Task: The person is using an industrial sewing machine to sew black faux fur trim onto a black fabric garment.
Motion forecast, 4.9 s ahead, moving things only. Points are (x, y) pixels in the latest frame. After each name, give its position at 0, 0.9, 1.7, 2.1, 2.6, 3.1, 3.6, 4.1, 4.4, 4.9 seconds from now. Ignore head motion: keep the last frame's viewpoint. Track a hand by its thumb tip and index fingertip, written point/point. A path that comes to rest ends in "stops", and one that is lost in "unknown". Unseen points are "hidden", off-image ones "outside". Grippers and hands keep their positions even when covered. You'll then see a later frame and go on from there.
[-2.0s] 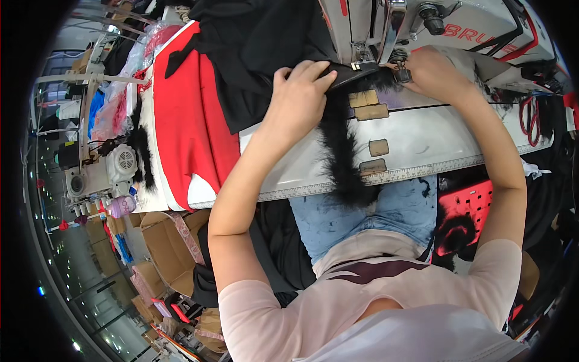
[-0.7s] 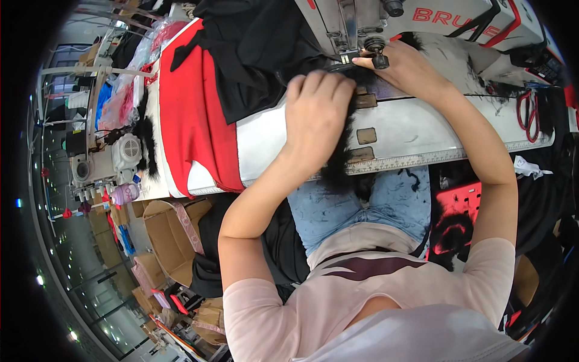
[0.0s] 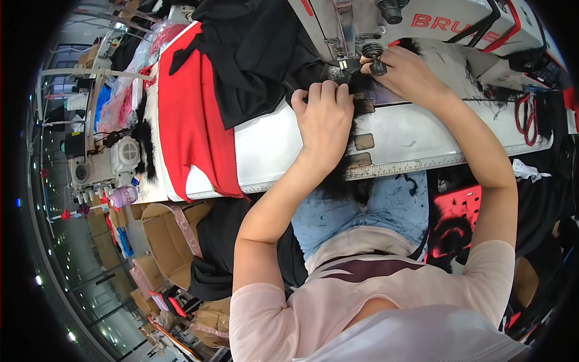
black fabric garment: (255, 52) (256, 59) (260, 62) (257, 58) (250, 51) (249, 54) (253, 53) (250, 27) (251, 43) (258, 50)
black faux fur trim strip: (346, 149) (336, 144) (339, 142) (340, 142) (333, 141) (333, 143) (337, 140) (338, 130) (339, 133) (341, 142)
left hand: (345, 97)/(342, 93) (335, 86)/(338, 78) (339, 87)/(341, 81) (338, 85)/(337, 84) (336, 71)/(333, 72) (335, 73)/(334, 72) (334, 68)/(332, 70) (297, 64)/(312, 50) (309, 89)/(314, 81) (333, 100)/(326, 99)
right hand: (374, 74)/(360, 69) (377, 80)/(360, 67) (371, 81)/(365, 66) (372, 82)/(365, 70) (368, 72)/(377, 68) (374, 75)/(378, 66) (373, 67)/(377, 59) (371, 70)/(379, 65) (372, 69)/(382, 63) (369, 69)/(375, 60)

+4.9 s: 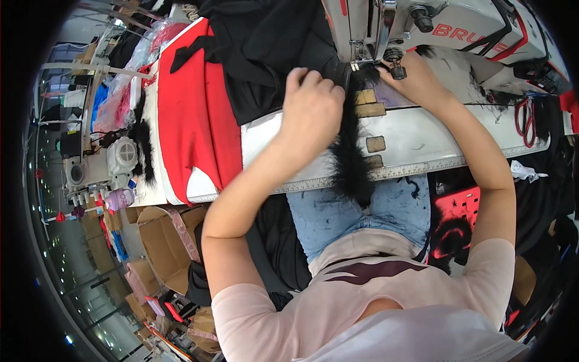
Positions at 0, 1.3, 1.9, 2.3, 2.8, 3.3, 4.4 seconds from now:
black faux fur trim strip: (348, 145) (331, 140) (331, 142) (337, 140) (336, 140) (332, 138) (330, 148)
left hand: (342, 102)/(335, 101) (339, 82)/(346, 73) (341, 81)/(348, 74) (343, 76)/(342, 73) (340, 77)/(344, 73) (331, 73)/(337, 65) (318, 93)/(317, 85)
right hand: (377, 72)/(382, 64) (380, 85)/(370, 76) (377, 82)/(371, 71) (380, 77)/(384, 71) (380, 75)/(388, 73) (381, 72)/(385, 67) (383, 71)/(385, 68)

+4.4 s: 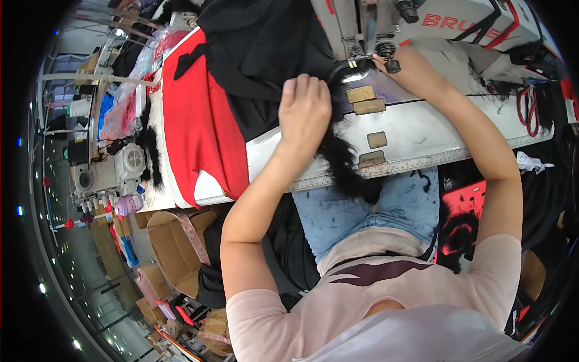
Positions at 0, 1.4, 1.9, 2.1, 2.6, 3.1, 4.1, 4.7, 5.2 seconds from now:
black fabric garment: (262, 54) (264, 48) (265, 50) (266, 51) (269, 50) (266, 52) (265, 50) (266, 45) (263, 37)
black faux fur trim strip: (334, 147) (336, 144) (339, 143) (339, 142) (341, 141) (339, 142) (340, 141) (341, 137) (331, 132)
left hand: (319, 94)/(318, 86) (338, 76)/(339, 73) (337, 77)/(340, 71) (340, 72)/(342, 69) (343, 74)/(343, 70) (343, 75)/(342, 74) (344, 76)/(342, 68) (340, 73)/(342, 70) (295, 84)/(312, 69)

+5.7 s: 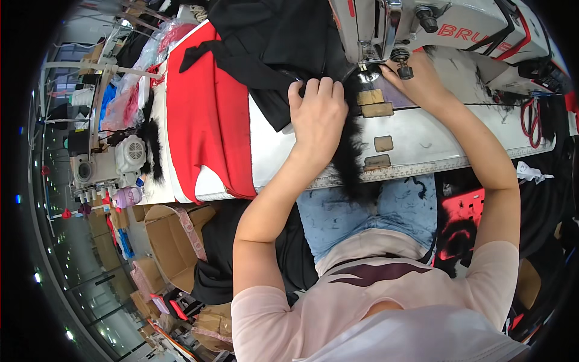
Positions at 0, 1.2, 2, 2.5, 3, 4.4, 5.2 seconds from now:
left hand: (336, 98)/(336, 92) (345, 93)/(352, 82) (350, 92)/(353, 84) (349, 78)/(353, 71) (351, 80)/(356, 72) (351, 90)/(352, 83) (309, 80)/(334, 69)
right hand: (381, 70)/(387, 65) (396, 87)/(380, 80) (384, 81)/(387, 71) (386, 75)/(394, 73) (390, 76)/(392, 69) (386, 85)/(383, 74) (389, 80)/(378, 70)

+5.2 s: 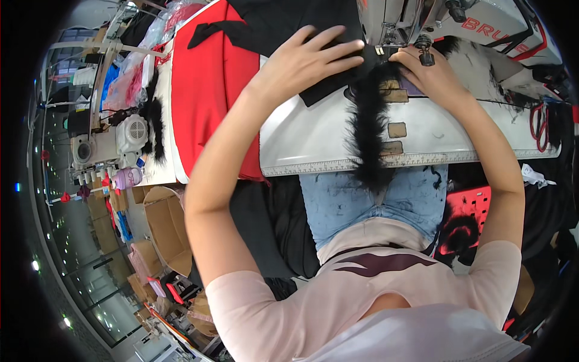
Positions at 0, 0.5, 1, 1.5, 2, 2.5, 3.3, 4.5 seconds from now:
black fabric garment: (294, 25) (275, 60) (277, 54) (285, 53) (284, 53) (279, 56) (281, 57) (279, 49)
left hand: (324, 61)/(351, 51) (217, 147)/(209, 131) (349, 87)/(353, 66) (370, 81)/(372, 63) (366, 87)/(372, 68) (366, 71)/(369, 65) (375, 85)/(374, 72) (364, 60)/(370, 55)
right hand: (404, 69)/(394, 57) (400, 71)/(392, 60) (407, 63)/(405, 52) (414, 67)/(414, 59) (410, 75)/(397, 61) (407, 79)/(391, 66) (400, 79)/(389, 67) (394, 65)/(403, 67)

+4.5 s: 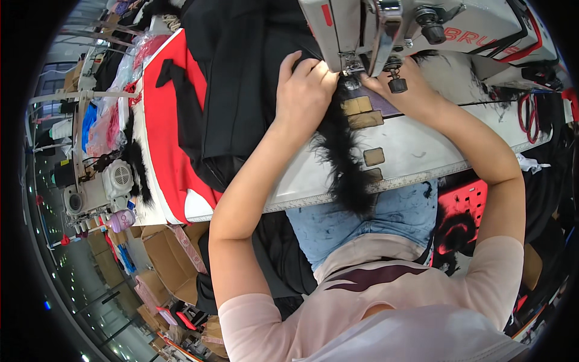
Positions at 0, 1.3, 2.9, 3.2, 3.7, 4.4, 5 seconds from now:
left hand: (331, 80)/(336, 74) (332, 82)/(331, 84) (332, 111)/(332, 101) (330, 107)/(330, 96) (336, 96)/(341, 85) (344, 97)/(343, 89) (336, 92)/(337, 86)
right hand: (364, 79)/(374, 80) (375, 87)/(372, 81) (371, 95)/(361, 78) (376, 89)/(368, 73) (381, 80)/(379, 68) (380, 90)/(370, 76) (370, 86)/(373, 73)

